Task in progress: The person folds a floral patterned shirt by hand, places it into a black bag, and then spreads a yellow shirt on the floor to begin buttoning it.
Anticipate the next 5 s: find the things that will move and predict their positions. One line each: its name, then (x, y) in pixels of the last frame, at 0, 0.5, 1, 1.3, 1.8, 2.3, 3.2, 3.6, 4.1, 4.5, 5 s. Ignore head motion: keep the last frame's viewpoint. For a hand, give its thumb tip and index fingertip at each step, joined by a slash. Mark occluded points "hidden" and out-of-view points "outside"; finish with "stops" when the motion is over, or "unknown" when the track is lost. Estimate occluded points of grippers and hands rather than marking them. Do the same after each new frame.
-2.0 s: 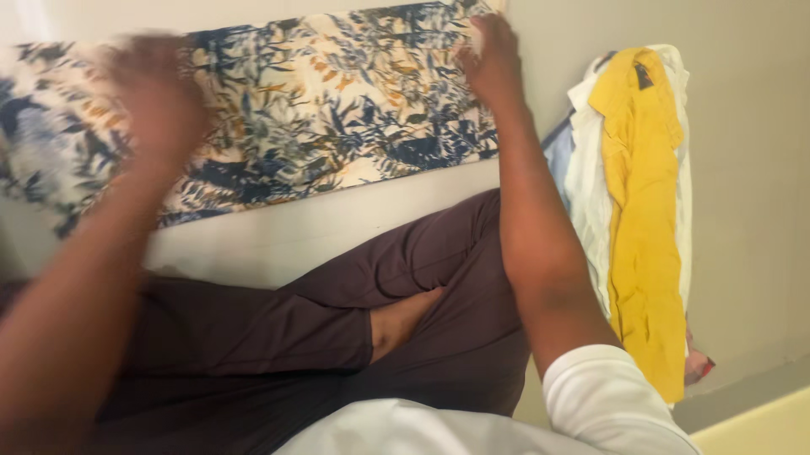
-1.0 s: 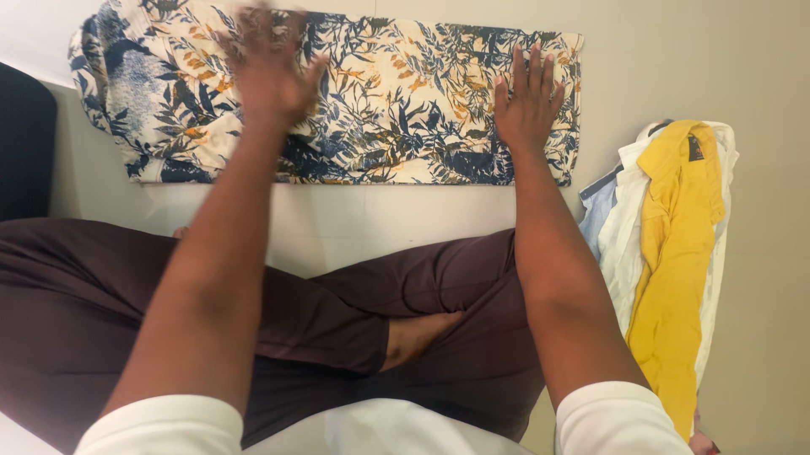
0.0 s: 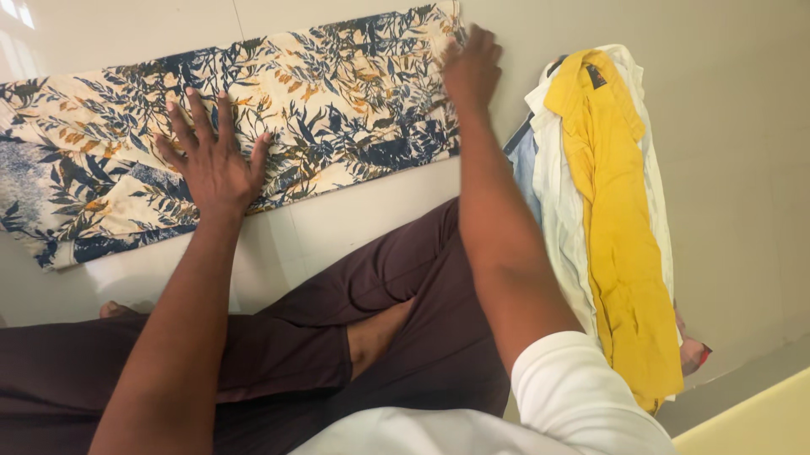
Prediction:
floral patterned shirt: (234, 126) (234, 131) (237, 130) (231, 134) (229, 135) (180, 147) (168, 147) (182, 143) (187, 153) (201, 152) (188, 155)
left hand: (266, 132)/(222, 94) (267, 138)/(222, 98) (268, 135)/(221, 97) (270, 137)/(224, 97) (270, 136)/(224, 98) (242, 96)/(301, 87) (202, 93)/(223, 88) (219, 99)/(232, 98) (211, 91)/(237, 85) (234, 98)/(250, 99) (207, 104)/(238, 93)
right hand: (449, 41)/(472, 26) (445, 79)/(455, 68) (458, 44)/(472, 51) (454, 65)/(466, 64) (464, 61)/(474, 63) (309, 89)/(317, 63) (301, 115)/(302, 77) (320, 50)/(327, 13) (368, 94)/(369, 65) (358, 155)/(367, 127) (319, 92)/(312, 96)

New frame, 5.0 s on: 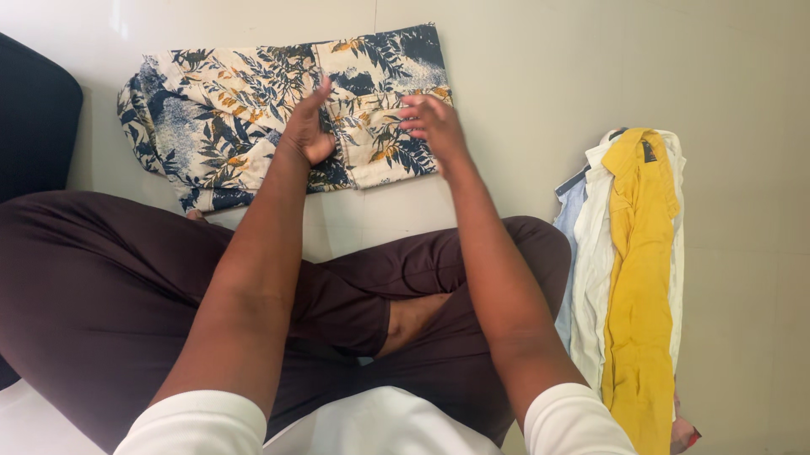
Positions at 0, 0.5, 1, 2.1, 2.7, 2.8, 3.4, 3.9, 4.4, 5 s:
floral patterned shirt: (289, 120) (284, 115) (291, 120) (384, 114) (342, 97) (343, 98) (354, 111) (351, 124) (347, 132) (353, 121)
left hand: (326, 81)/(345, 83) (332, 100)/(314, 96) (344, 101)/(317, 86) (330, 77)/(333, 68) (270, 78)/(305, 63) (269, 75)/(306, 61) (269, 73)/(315, 86) (312, 128)/(330, 125) (287, 117)/(316, 128) (308, 135)/(299, 109)
right hand: (417, 94)/(404, 98) (413, 69)/(423, 37) (412, 70)/(426, 42) (497, 89)/(494, 74) (379, 92)/(382, 88) (382, 105)/(389, 84) (379, 112)/(384, 85) (373, 197)/(379, 141) (419, 177)/(394, 148) (409, 116)/(430, 106)

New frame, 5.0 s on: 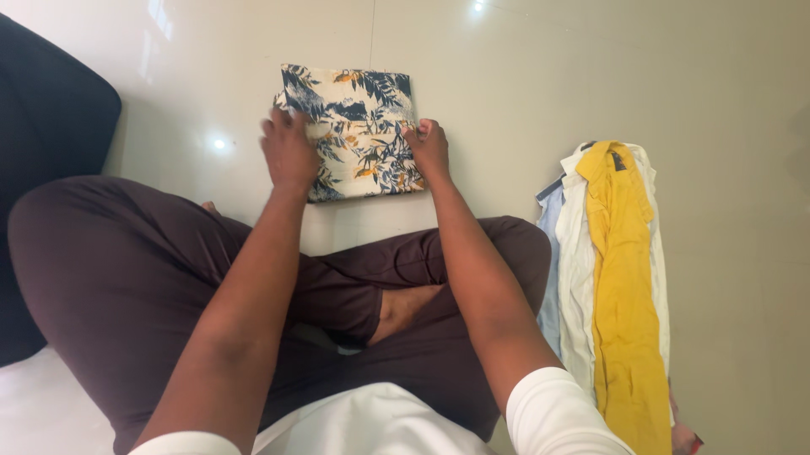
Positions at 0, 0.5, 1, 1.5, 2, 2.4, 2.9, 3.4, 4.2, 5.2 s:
floral patterned shirt: (352, 133) (355, 93) (370, 150) (372, 148) (370, 149) (365, 160) (370, 176) (373, 171) (364, 161) (357, 145)
left hand: (311, 144)/(303, 120) (288, 90)/(318, 89) (296, 93)/(301, 102) (325, 98)/(317, 100) (317, 133)/(311, 145) (318, 176)/(305, 186) (324, 196)/(303, 202) (313, 133)/(304, 134) (312, 173)/(302, 179) (350, 141)/(312, 109)
right hand: (404, 130)/(423, 122) (391, 125)/(378, 91) (391, 180)/(385, 171) (422, 134)/(433, 127) (424, 140)/(436, 138) (424, 183)/(436, 180) (422, 205)/(442, 207) (426, 147)/(438, 146) (421, 176)/(429, 176) (383, 133)/(405, 108)

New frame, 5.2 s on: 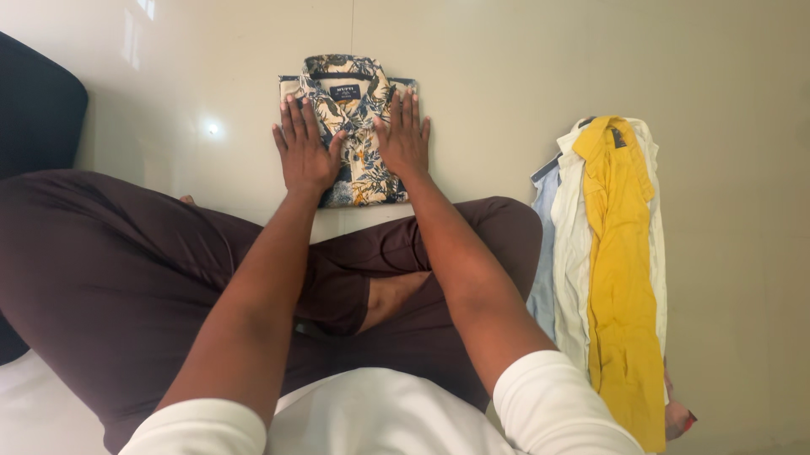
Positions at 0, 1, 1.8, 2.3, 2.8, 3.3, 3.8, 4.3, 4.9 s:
floral patterned shirt: (351, 135) (370, 152) (366, 148) (364, 145) (403, 139) (495, 78) (314, 44) (297, 75) (342, 50)
black bag: (35, 116) (35, 116) (35, 116) outside (183, 62) (305, 107) (318, 103) (309, 106) (312, 105)
left hand: (342, 131)/(302, 99) (350, 193)/(339, 160) (85, 152)/(28, 106) (155, 102)/(124, 77) (215, 39)/(204, 46) (247, 54)/(213, 49) (198, 58)/outside (212, 63)/(183, 0) (240, 47)/outside
right hand: (377, 121)/(399, 94) (382, 167)/(390, 145) (364, 162)/(375, 150) (370, 159)/(380, 149) (409, 151)/(422, 145) (493, 102)/(515, 114) (337, 72)/(347, 64) (272, 10)/outside (317, 91)/(310, 62)

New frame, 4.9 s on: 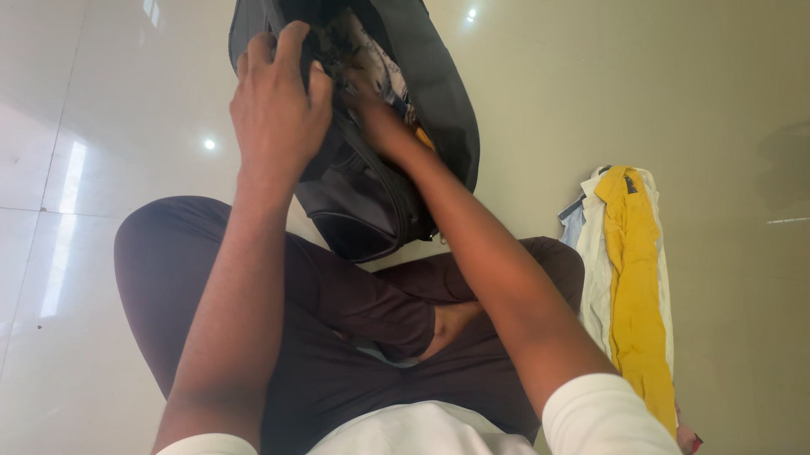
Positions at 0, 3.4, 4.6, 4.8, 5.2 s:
black bag: (364, 126) (76, 140) stops
yellow shirt: (634, 293) outside (382, 112) (393, 102) (372, 97)
left hand: (311, 73)/(298, 26) (627, 437)/(657, 409) (364, 171)/(365, 158) (361, 156)/(358, 149) (355, 125)/(349, 136)

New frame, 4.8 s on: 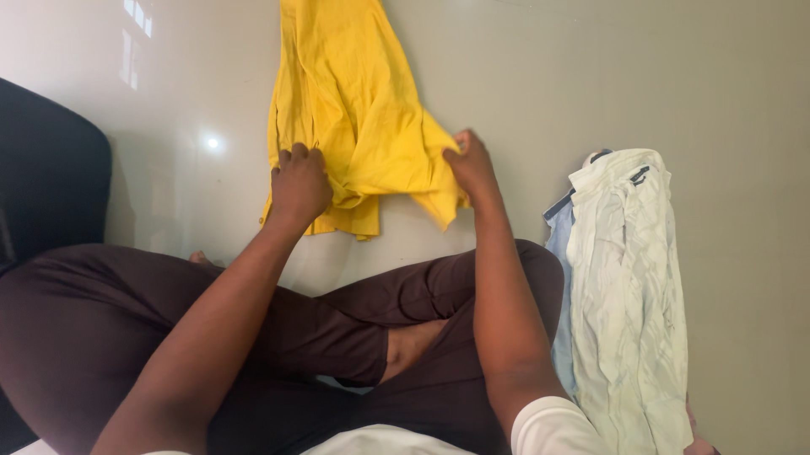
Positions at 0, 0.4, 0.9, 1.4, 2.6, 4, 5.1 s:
yellow shirt: (352, 114) (327, 112) (326, 117) (336, 113) (380, 124) (389, 98) (360, 133)
left hand: (324, 174)/(320, 166) (313, 143)/(310, 153) (322, 143)/(337, 154) (316, 143)/(318, 165) (307, 159)/(279, 144) (384, 179)/(370, 173) (288, 215)/(274, 192)
right hand: (441, 149)/(449, 142) (368, 176)/(371, 174) (368, 163)/(368, 163) (405, 128)/(400, 130) (375, 195)/(401, 141) (408, 173)/(422, 152) (403, 244)/(400, 228)

